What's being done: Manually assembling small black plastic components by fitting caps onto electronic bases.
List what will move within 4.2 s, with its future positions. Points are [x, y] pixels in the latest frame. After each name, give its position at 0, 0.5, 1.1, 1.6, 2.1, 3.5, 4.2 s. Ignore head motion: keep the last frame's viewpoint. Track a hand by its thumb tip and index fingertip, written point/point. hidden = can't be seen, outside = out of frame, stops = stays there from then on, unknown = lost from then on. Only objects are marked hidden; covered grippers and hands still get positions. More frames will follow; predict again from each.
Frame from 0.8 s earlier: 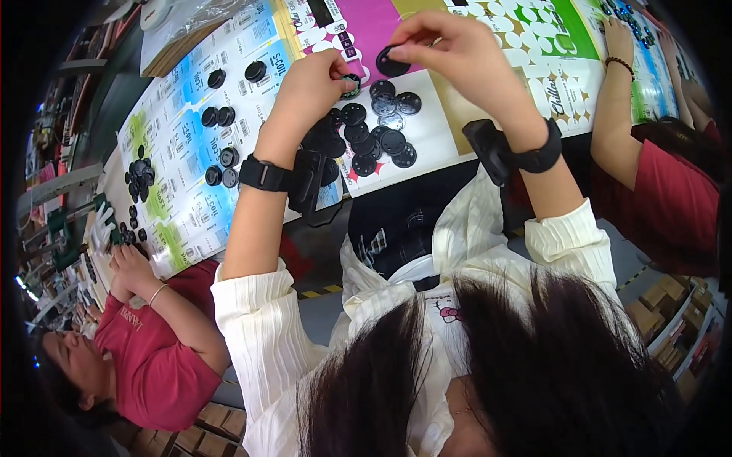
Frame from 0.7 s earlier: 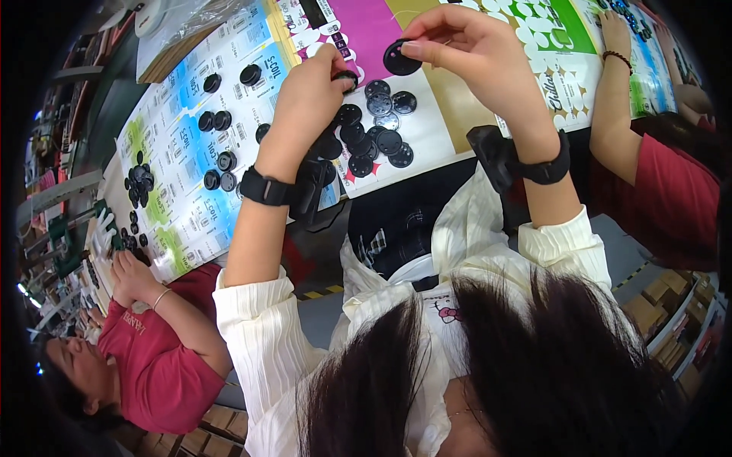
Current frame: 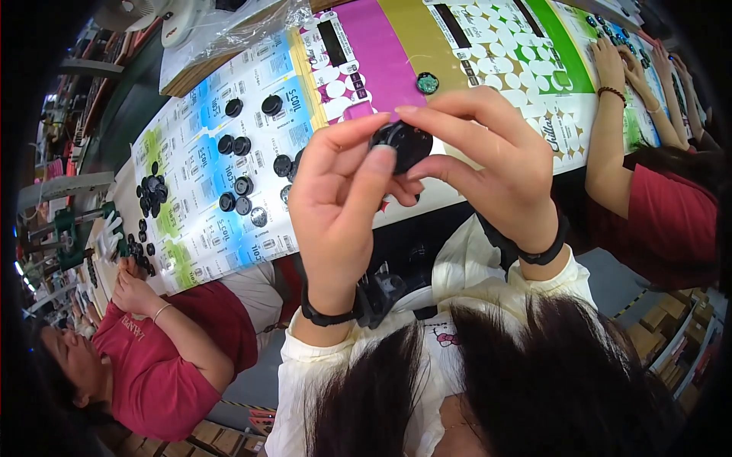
round black plastic cap: [408, 145] [406, 179] [394, 174] [398, 171] hidden [280, 130] hidden
round black base with green circuit board: [385, 142] [381, 176] [381, 180] [395, 176] hidden [282, 134] hidden
round black plastic cap: hidden hidden hidden hidden [392, 147] [477, 147] [461, 181]
round black base with green circuit board: [427, 83] [427, 83] [427, 83] [427, 83] [427, 83] [446, 150] [442, 172]
left hand: [385, 156]/[377, 119] [377, 205]/[370, 128] [390, 193]/[373, 148] [384, 173]/[389, 159] [271, 136]/[266, 110] [465, 167]/[457, 128] [451, 202]/[446, 135]
right hand: [425, 166]/[415, 113] [422, 211]/[403, 142] [413, 202]/[397, 152] [409, 173]/[397, 151] [407, 142]/[386, 135] [478, 170]/[484, 118] [464, 220]/[476, 145]

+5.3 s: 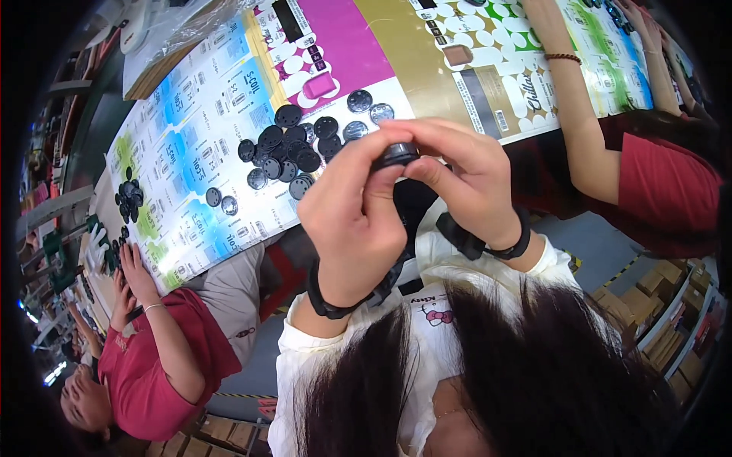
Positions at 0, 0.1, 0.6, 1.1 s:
round black plastic cap: [397, 152] [399, 167] [375, 175] [336, 149]
round black base with green circuit board: [397, 160] [400, 174] [376, 183] [334, 155]
left hand: [386, 162]/[392, 133] [384, 173]/[393, 148] [365, 183]/[374, 162] [307, 150]/[319, 128]
right hand: [402, 176]/[394, 129] [404, 179]/[392, 142] [384, 192]/[363, 152] [386, 158]/[376, 120]

